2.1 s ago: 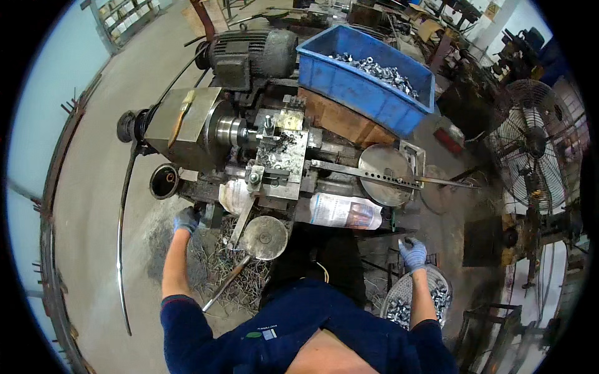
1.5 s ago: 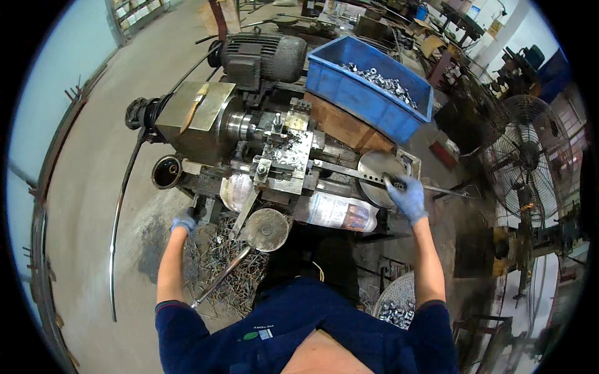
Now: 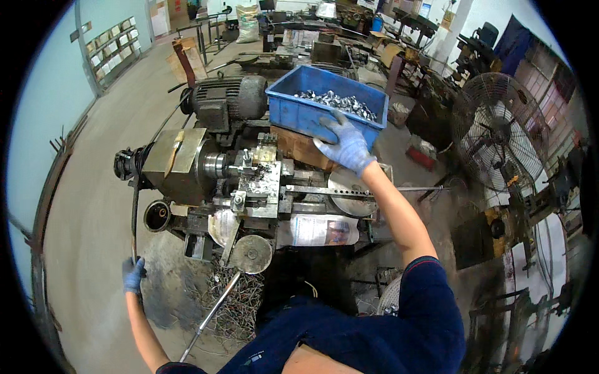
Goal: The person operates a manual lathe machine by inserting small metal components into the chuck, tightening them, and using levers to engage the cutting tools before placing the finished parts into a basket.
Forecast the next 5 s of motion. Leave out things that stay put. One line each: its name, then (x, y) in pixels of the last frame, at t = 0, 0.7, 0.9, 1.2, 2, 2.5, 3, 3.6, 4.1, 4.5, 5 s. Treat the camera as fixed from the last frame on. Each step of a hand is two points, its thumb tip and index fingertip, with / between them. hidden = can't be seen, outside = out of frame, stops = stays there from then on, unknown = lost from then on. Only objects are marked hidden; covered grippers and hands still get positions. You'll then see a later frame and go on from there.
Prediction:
long steel chuck lever: (134, 238) (121, 224) (114, 225) (119, 224) (136, 259) (143, 278) (141, 270) (139, 271) (114, 249) (118, 263) (118, 263)
small silver metal fitting: hidden hidden hidden (405, 307) (303, 195) (264, 176) (236, 162) (232, 152) (234, 156) (236, 166) (236, 166)
left hand: (142, 259)/(140, 260) (129, 244)/(125, 250) (126, 249)/(120, 255) (129, 247)/(124, 253) (143, 270)/(142, 269) (151, 291)/(143, 291) (150, 289)/(146, 293) (144, 284)/(141, 285) (110, 274)/(110, 272) (144, 247)/(138, 245) (185, 248)/(182, 247)
right hand: (318, 142)/(324, 119) (427, 291)/(432, 294) (414, 298)/(420, 300) (401, 309)/(412, 307) (304, 215)/(304, 198) (228, 184)/(239, 167) (236, 177)/(243, 162) (228, 158)/(233, 152) (226, 165)/(231, 162) (327, 175)/(328, 169) (398, 208)/(403, 206)

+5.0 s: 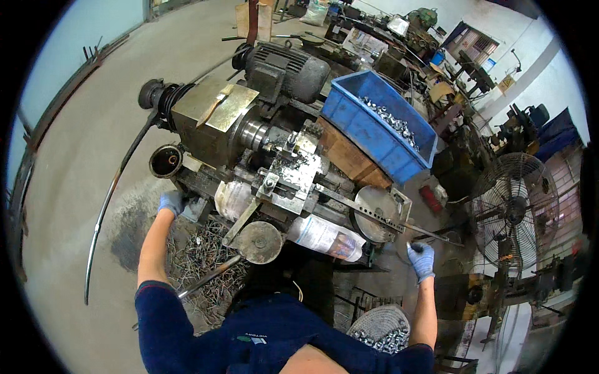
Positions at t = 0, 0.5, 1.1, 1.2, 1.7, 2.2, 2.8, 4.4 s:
long steel chuck lever: (109, 194) (109, 194) (109, 194) (109, 194) (109, 194) (109, 194) (109, 194) (136, 176)
steel lever with small disc: (198, 282) (198, 282) (199, 270) (199, 271) (196, 275) (213, 280) stops
steel lever with large disc: (435, 236) (429, 244) (407, 292) (407, 293) (422, 267) (430, 225) stops
left hand: (183, 201)/(181, 199) (197, 256)/(196, 245) (213, 274)/(210, 264) (213, 273)/(211, 263) (207, 276)/(203, 270) (190, 227)/(190, 223) (194, 210)/(188, 208) (133, 206)/(130, 204)
right hand: (407, 246)/(412, 245) (419, 245)/(429, 238) (397, 279)/(404, 284) (396, 279)/(403, 284) (410, 255)/(420, 253) (398, 243)/(415, 236) (384, 268)/(389, 270) (394, 142)/(407, 130)

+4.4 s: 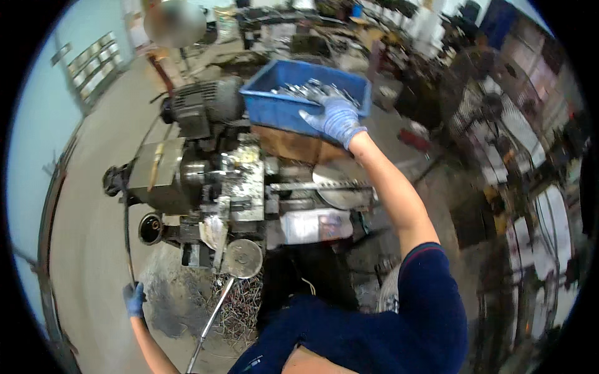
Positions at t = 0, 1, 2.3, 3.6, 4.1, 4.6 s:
long steel chuck lever: (129, 259) (122, 258) (125, 303) (134, 289) (134, 286) (109, 276)
small silver metal fitting: hidden (416, 284) (240, 223) (215, 173) (213, 170) (210, 172)
left hand: (141, 284)/(139, 284) (130, 281)/(128, 285) (223, 226)/(238, 206) (146, 307)/(139, 304) (145, 304)/(137, 300) (112, 289)/(109, 288)
right hand: (302, 113)/(312, 96) (415, 280)/(423, 286) (244, 247)/(238, 239) (211, 191)/(216, 173) (199, 177)/(210, 171) (197, 177)/(206, 169)

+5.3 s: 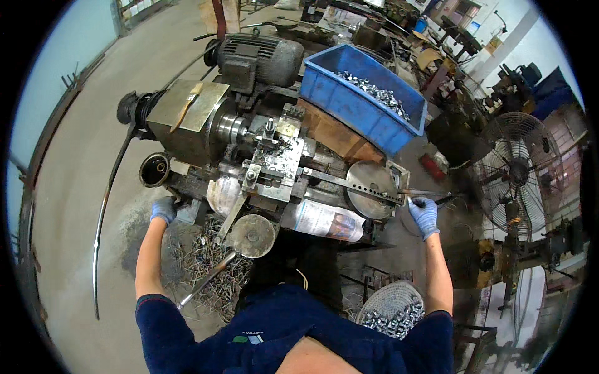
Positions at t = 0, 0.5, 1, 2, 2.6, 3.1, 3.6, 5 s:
steel lever with small disc: (206, 280) (206, 280) (194, 274) (188, 266) (192, 270) (196, 274) (199, 285) (199, 285)
steel lever with large disc: (431, 194) (429, 200) (418, 264) (434, 213) stops
metal lathe tool carriage: (279, 164) (268, 161) (269, 157) (251, 144) (260, 152) (269, 160) (270, 167) (276, 161)
left hand: (175, 208)/(174, 204) (199, 265)/(195, 252) (209, 274)/(207, 267) (210, 260)/(210, 252) (304, 290)/(311, 281) (210, 275)/(208, 267) (221, 278)/(218, 271) (181, 215)/(177, 214)
right hand: (408, 200)/(412, 201) (416, 203)/(424, 196) (407, 253)/(414, 258) (345, 197)/(348, 192) (270, 303)/(273, 285) (290, 336)/(294, 314) (334, 266)/(347, 245) (351, 146)/(356, 141)

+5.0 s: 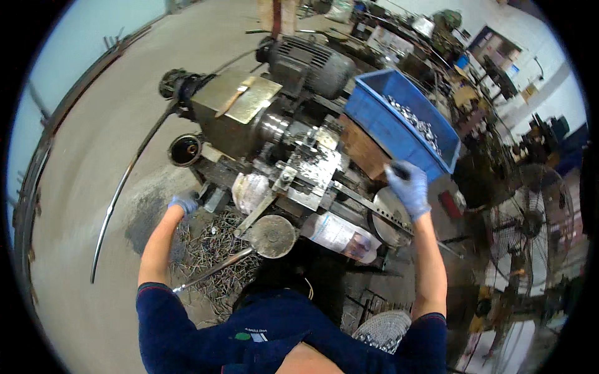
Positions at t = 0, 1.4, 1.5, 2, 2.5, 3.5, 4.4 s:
long steel chuck lever: (120, 187) (148, 169) (148, 169) (141, 153) (141, 158) (128, 221) (128, 221)
small silver metal fitting: hidden hidden hidden hidden (384, 338) (337, 231) (289, 194)
left hand: (200, 201)/(195, 199) (147, 193)/(147, 193) (146, 192)/(144, 192) (138, 178)/(134, 182) (136, 185)/(133, 187) (311, 224)/(319, 226) (284, 199)/(280, 201)
right hand: (384, 170)/(390, 166) (410, 130)/(423, 121) (416, 148)/(425, 139) (408, 324)/(409, 328) (384, 338)/(390, 342) (340, 264)/(341, 248) (276, 237)/(280, 216)

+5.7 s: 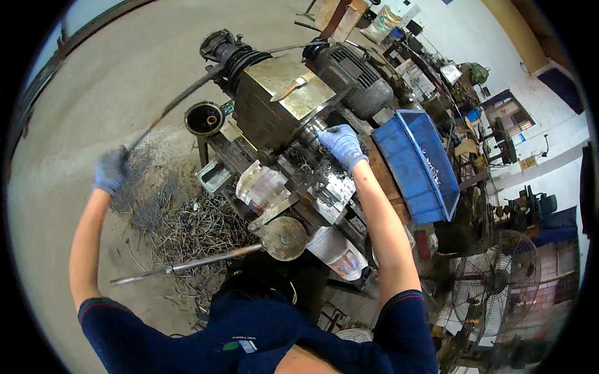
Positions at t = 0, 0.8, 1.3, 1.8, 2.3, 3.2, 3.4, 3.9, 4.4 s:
long steel chuck lever: (143, 136) (129, 135) stops
steel lever with small disc: (187, 266) (187, 266) (187, 266) (202, 251) (207, 245) (199, 257) stops
steel lever with large disc: (420, 279) (420, 279) (419, 279) (398, 306) (385, 318) (421, 266) stops
left hand: (126, 159)/(123, 154) (206, 179)/(202, 172) (192, 186)/(192, 178) (220, 255)/(214, 245) (223, 248)/(218, 238) (210, 200)/(207, 199) (201, 170)/(197, 159) (206, 176)/(199, 170) (133, 114)/(130, 111)
right hand: (315, 134)/(326, 136) (399, 240)/(400, 241) (404, 275)/(417, 269) (391, 296)/(397, 300) (379, 306)/(382, 311) (396, 270)/(412, 270) (372, 291)/(381, 294) (383, 280)/(387, 279) (315, 158)/(330, 145)

